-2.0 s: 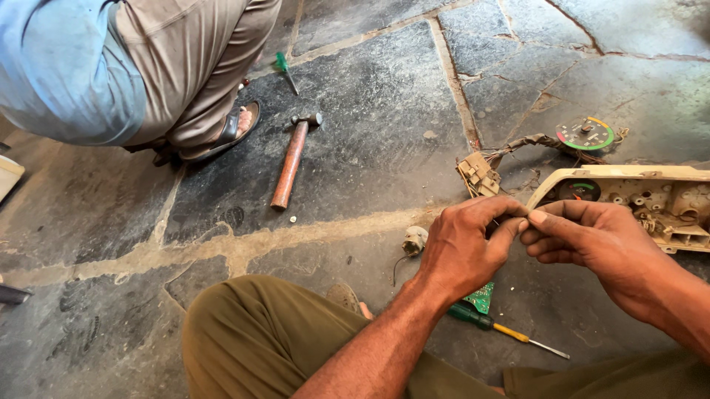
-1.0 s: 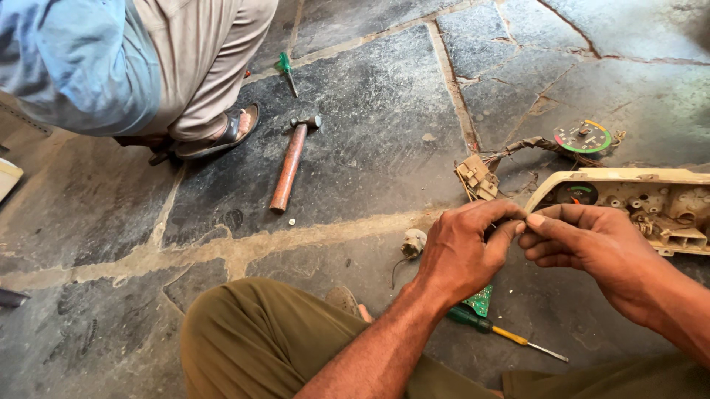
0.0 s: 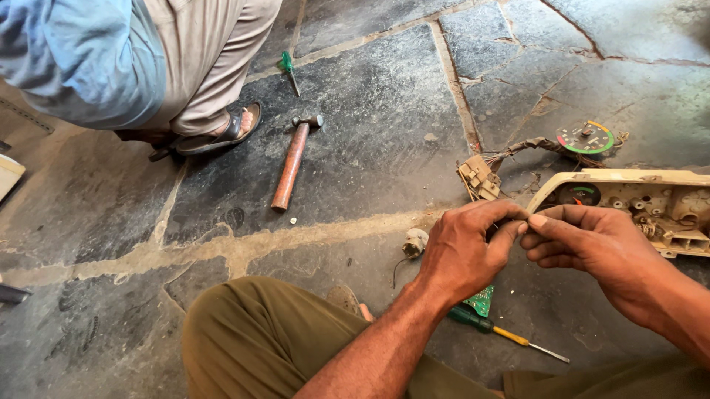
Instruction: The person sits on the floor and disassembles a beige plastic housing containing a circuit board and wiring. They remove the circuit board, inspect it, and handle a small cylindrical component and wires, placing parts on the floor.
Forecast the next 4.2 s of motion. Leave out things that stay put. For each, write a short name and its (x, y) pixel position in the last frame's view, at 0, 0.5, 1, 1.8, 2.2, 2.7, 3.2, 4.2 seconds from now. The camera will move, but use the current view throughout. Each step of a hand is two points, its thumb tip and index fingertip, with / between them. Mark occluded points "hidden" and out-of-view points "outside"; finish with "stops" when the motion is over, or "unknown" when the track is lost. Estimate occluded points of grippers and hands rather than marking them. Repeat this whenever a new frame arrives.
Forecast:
right hand: (544, 219)/(528, 232) (544, 220)/(528, 231) (544, 221)/(528, 232) (544, 220)/(528, 231) (543, 217)/(527, 236) (550, 212)/(540, 241) stops

